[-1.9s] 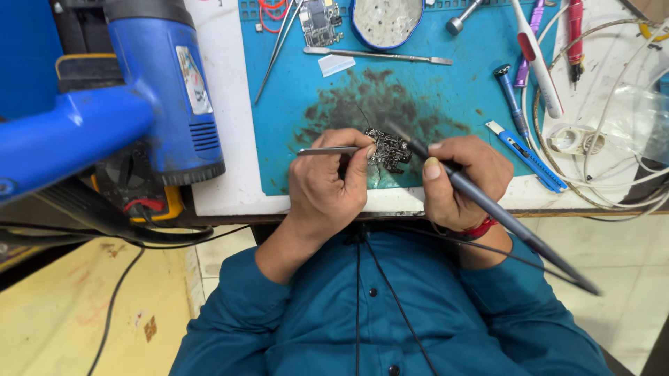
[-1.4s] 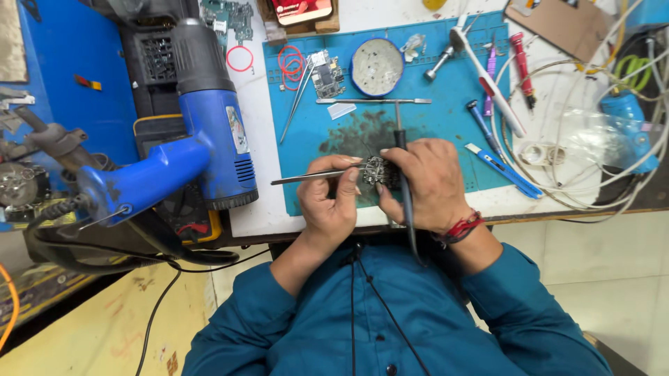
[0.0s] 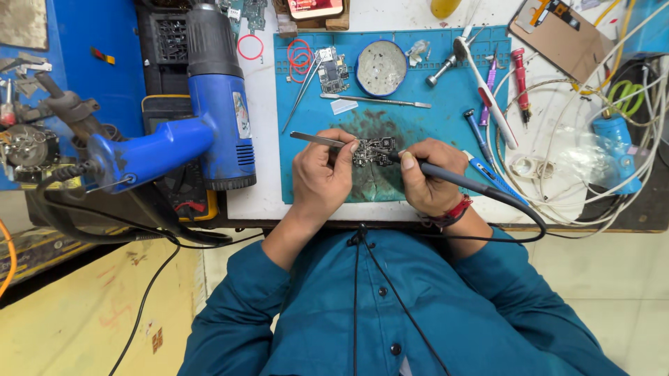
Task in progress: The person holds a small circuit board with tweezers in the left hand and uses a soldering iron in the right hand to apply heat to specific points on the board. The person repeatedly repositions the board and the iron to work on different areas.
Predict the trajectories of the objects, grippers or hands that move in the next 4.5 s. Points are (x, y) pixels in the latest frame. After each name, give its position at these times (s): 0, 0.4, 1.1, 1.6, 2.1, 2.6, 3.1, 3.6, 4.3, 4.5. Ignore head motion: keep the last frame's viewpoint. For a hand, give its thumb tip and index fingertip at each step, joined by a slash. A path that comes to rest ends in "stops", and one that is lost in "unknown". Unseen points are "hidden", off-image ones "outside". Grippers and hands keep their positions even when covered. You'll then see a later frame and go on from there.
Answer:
flat metal tweezers: (324, 140) (331, 138) (336, 140) (335, 138) (338, 141) (338, 142) (339, 142) (340, 143) (340, 148) (341, 150)
left hand: (355, 140)/(350, 139) (359, 139)/(355, 136) (364, 138)/(359, 136) (364, 136)/(359, 135) (366, 140)/(361, 138) (367, 140)/(361, 138) (368, 140)/(362, 138) (368, 141)/(363, 140) (369, 146)/(363, 144) (370, 148)/(364, 147)

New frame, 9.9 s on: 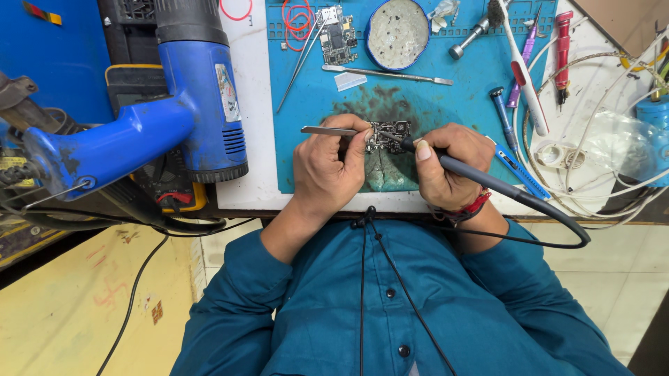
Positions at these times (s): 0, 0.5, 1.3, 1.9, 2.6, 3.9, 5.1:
flat metal tweezers: (337, 132) (337, 132) (338, 133) (338, 135) (338, 135) (313, 168) (321, 122)
grey corded soldering iron: (465, 170) (465, 170) (467, 172) (466, 173) (466, 174) (521, 170) (474, 169)
left hand: (369, 130)/(362, 129) (369, 130)/(363, 129) (370, 131)/(364, 130) (370, 132)/(364, 131) (370, 134)/(364, 132) (349, 164)/(342, 158) (364, 126)/(359, 120)
right hand: (421, 141)/(425, 147) (421, 142)/(425, 148) (423, 143)/(427, 149) (421, 144)/(426, 150) (422, 145)/(426, 151) (473, 165)/(480, 167) (429, 143)/(436, 131)

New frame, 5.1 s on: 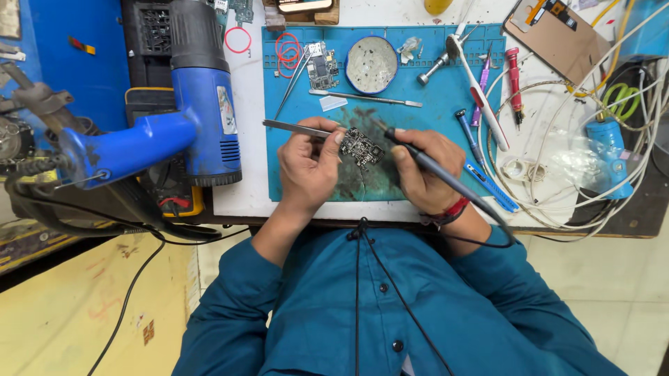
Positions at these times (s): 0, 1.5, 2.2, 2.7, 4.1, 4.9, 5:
grey corded soldering iron: (435, 168) (420, 175) stops
right hand: (397, 146)/(402, 137) (383, 155)/(389, 155) stops

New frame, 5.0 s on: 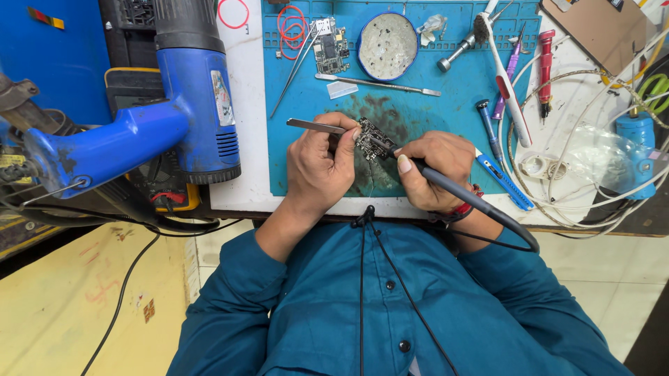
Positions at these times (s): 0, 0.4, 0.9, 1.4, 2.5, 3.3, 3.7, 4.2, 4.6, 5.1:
flat metal tweezers: (323, 127) (324, 128) (324, 128) (324, 128) (324, 129) (324, 130) (324, 129) (298, 132) (296, 140) (313, 142)
grey corded soldering iron: (440, 180) (441, 180) (441, 181) (442, 181) (441, 183) (437, 184) (444, 184) (402, 186) (411, 185) (444, 188)
left hand: (357, 128)/(352, 124) (358, 129)/(353, 125) (358, 128)/(353, 124) (359, 129)/(354, 126) (358, 129)/(353, 126) (358, 130)/(353, 127) (358, 130)/(352, 129) (341, 132)/(334, 125) (336, 140)/(329, 131) (348, 140)/(345, 136)
right hand: (401, 155)/(406, 155) (401, 156)/(407, 154) (400, 156)/(406, 155) (403, 157)/(408, 156) (401, 160)/(407, 158) (398, 161)/(404, 159) (402, 157)/(407, 155) (386, 173)/(383, 141) (379, 166)/(397, 135) (402, 160)/(404, 155)

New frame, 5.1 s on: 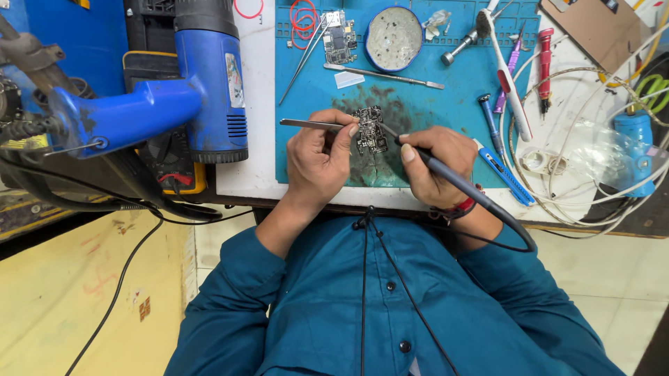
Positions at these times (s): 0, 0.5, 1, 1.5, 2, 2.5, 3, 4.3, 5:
grey corded soldering iron: (446, 172) (438, 173) stops
right hand: (405, 145)/(407, 140) (396, 148)/(400, 144) stops

